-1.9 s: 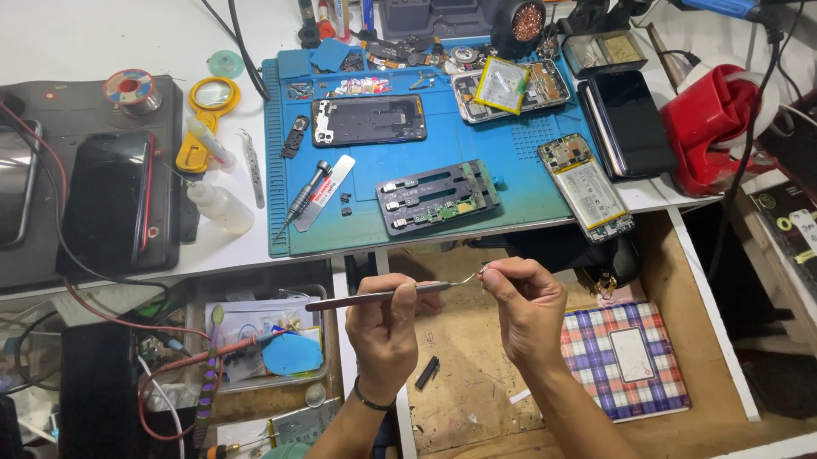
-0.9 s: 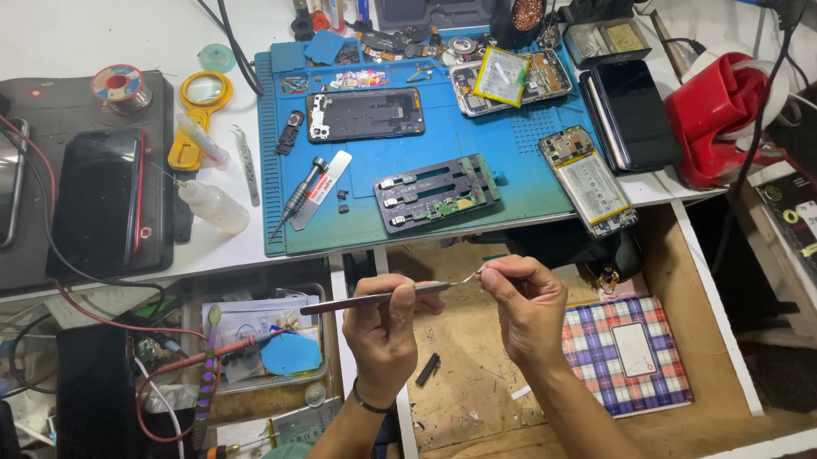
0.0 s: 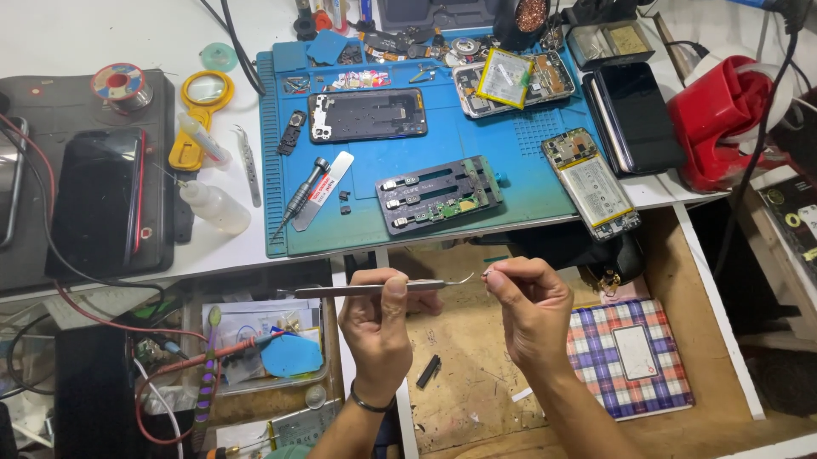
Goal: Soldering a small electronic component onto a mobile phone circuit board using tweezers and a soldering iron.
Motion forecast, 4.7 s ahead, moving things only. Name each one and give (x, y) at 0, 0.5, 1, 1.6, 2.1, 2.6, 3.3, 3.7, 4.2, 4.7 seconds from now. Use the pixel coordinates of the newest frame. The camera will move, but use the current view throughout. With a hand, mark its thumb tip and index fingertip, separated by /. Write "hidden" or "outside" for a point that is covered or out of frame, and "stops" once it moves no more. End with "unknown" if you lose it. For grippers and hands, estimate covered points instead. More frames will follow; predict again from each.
long curved metal tweezers: (380, 288) (390, 293) (380, 292) (378, 283) (377, 281) (342, 290) (332, 235) (337, 200) (341, 214) (341, 214)
tiny electronic component: (485, 274) (486, 275) (483, 277) (487, 277) (487, 272) (493, 263) (493, 263) (486, 266) (467, 288) (477, 315)
left hand: (396, 281)/(403, 280) (407, 285)/(414, 286) (397, 283)/(404, 282) (394, 274)/(399, 276) (391, 271)/(397, 276) (365, 280)/(367, 265) (336, 253)/(338, 233) (338, 215)/(329, 208) (469, 302)/(483, 289) (482, 330)/(489, 319)
right hand: (491, 277)/(499, 270) (491, 279)/(500, 274) (490, 279)/(500, 276) (494, 278)/(505, 275) (492, 276)/(502, 272) (501, 264)/(508, 257) (499, 262)/(504, 252) (496, 264)/(499, 251) (475, 288)/(474, 280) (475, 311)/(474, 307)

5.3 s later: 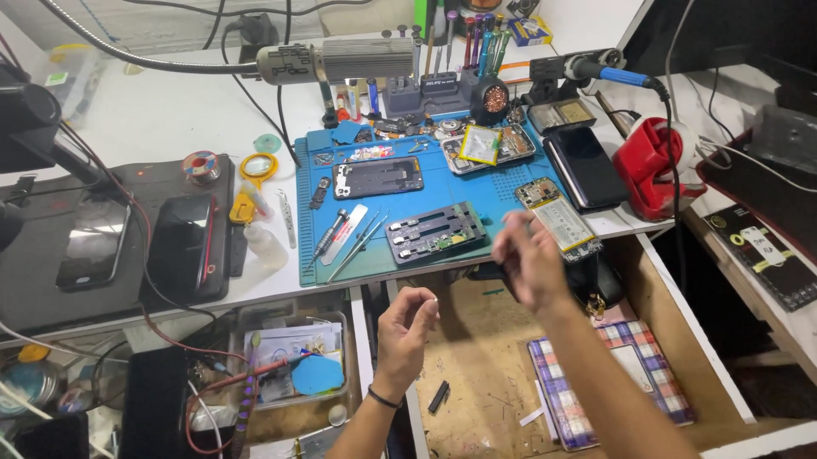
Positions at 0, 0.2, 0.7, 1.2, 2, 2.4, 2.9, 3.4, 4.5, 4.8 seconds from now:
tiny electronic component: (434, 300) (434, 296) (419, 292) (403, 287) (400, 286) (383, 290) (409, 294) (419, 290) (412, 288) (412, 287)
blue-handled soldering iron: (606, 74) (606, 74) (676, 135) (510, 285) (499, 297) (513, 290) (515, 289) (512, 296) (504, 300) (505, 300)
left hand: (436, 302)/(438, 305) (434, 299)/(437, 302) (415, 294)/(417, 297) (399, 290)/(399, 293) (399, 290)/(398, 294) (381, 294)/(380, 299) (404, 295)/(407, 296) (412, 294)/(392, 306) stops
right hand: (508, 217)/(511, 224) (595, 93)/(628, 93) (721, 161)/(699, 168) (533, 287)/(514, 271) (502, 306)/(501, 294) (518, 288)/(521, 291) (521, 282)/(524, 293) (518, 289)/(524, 295) (509, 294)/(512, 296) (509, 294)/(512, 297)

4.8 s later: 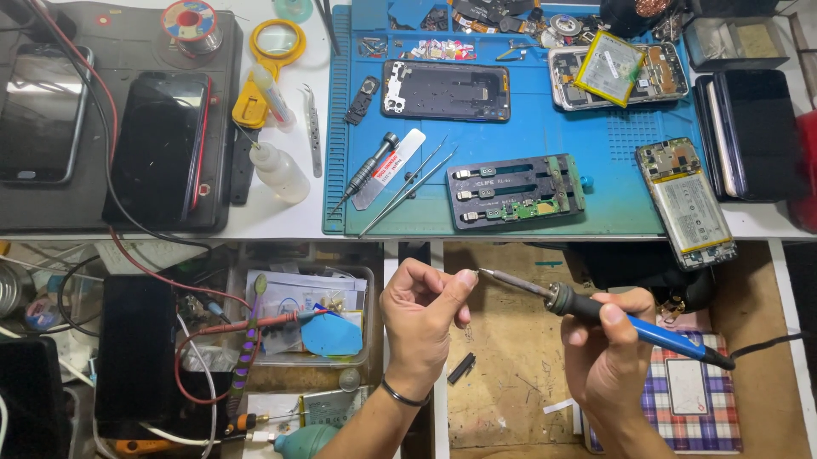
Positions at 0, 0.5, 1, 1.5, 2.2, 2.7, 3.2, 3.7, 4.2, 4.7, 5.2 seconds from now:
left hand: (469, 275)/(440, 294) (468, 276)/(439, 295) (467, 276)/(439, 297) (466, 275)/(439, 296) (465, 275)/(438, 296) (464, 275)/(436, 296) (467, 277)/(433, 298) (470, 279)/(441, 305) (472, 280)/(438, 309) (462, 278)/(426, 300) (464, 279)/(426, 304)
right hand: (607, 307)/(607, 308) (608, 309)/(609, 310) (605, 308)/(607, 310) (599, 311)/(603, 311) (594, 316)/(603, 310) (594, 317)/(603, 310) (601, 313)/(608, 309) (610, 315)/(617, 311) (603, 317)/(609, 311) (595, 317)/(602, 312) (594, 315)/(599, 310)

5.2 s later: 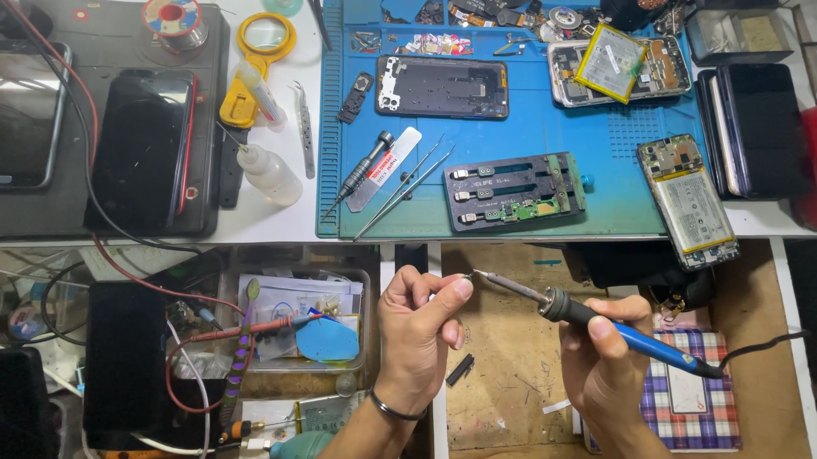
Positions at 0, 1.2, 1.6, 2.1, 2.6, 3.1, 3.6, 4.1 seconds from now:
blue-handled soldering iron: (590, 319) (584, 326) (582, 327) (579, 330) (577, 333) (574, 337) (569, 343) (570, 347)
right hand: (595, 321)/(601, 315) (583, 335)/(596, 326) (583, 338)/(595, 326) (576, 339)/(589, 332) (570, 344)/(584, 335) (564, 349)/(579, 341) (558, 352)/(573, 343) (559, 357)/(577, 350)

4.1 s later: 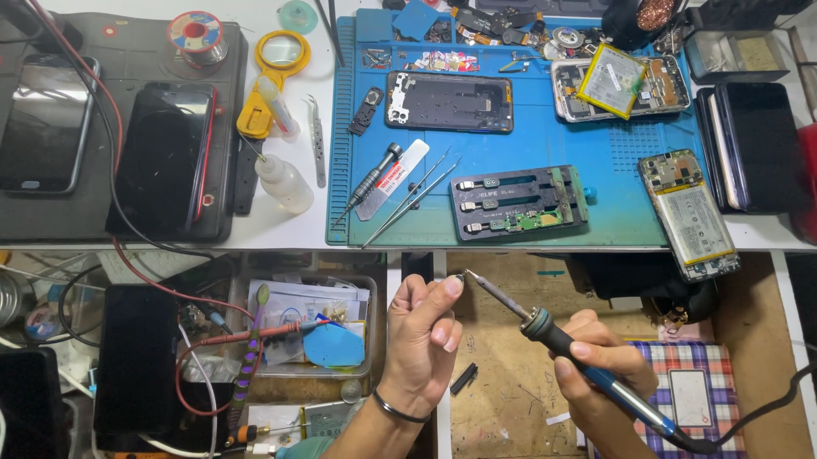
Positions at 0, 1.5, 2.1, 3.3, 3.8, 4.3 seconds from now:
tiny electronic component: (460, 277) (458, 276) (459, 277) (501, 319) (466, 281) (476, 289)
blue-handled soldering iron: (572, 352) (568, 357) (566, 357) (605, 347) stops
left hand: (455, 284)/(419, 314) (453, 284)/(417, 314) (454, 285)/(417, 316) (496, 326)/(450, 364) (461, 288)/(422, 309) (470, 293)/(425, 312)
right hand: (562, 361)/(579, 354) (554, 365)/(571, 362) (551, 366)/(566, 362) (605, 354)/(614, 346) (609, 344)/(617, 340) (605, 345)/(612, 342)

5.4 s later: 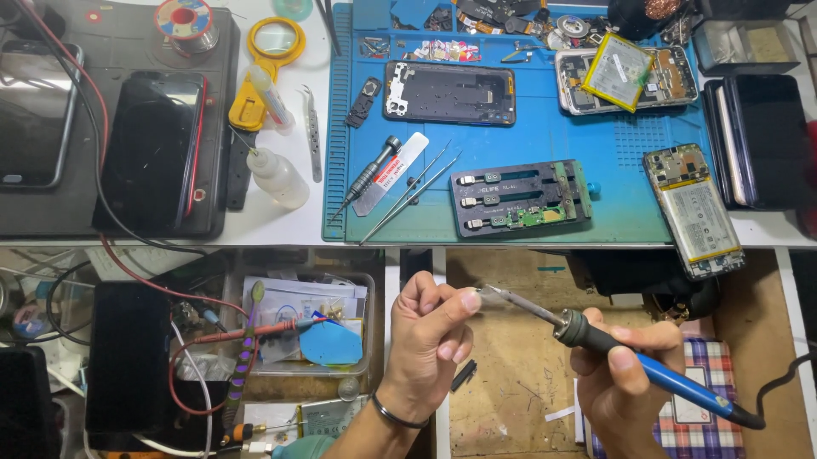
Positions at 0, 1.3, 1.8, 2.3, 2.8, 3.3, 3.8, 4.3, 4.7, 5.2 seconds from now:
tiny electronic component: (480, 289) (530, 346) (522, 336) hidden hidden hidden hidden hidden hidden hidden
blue-handled soldering iron: (610, 347) (638, 339) (645, 332) (685, 319) outside outside outside (758, 6) outside (693, 12)
left hand: (474, 295)/(425, 315) (500, 380)/(480, 406) (518, 342)/(477, 384) (532, 349)/(507, 373) (523, 383)/(520, 400) (526, 385)/(522, 397) (521, 378)/(514, 390) (525, 385)/(518, 400) (524, 378)/(516, 388) (517, 379)/(515, 389)
right hand: (618, 348)/(622, 344) (641, 339)/(646, 336) (655, 329)/(651, 329) (692, 311)/(687, 301) outside outside outside/(740, 1) outside/(740, 5) outside (678, 5)/(675, 10)

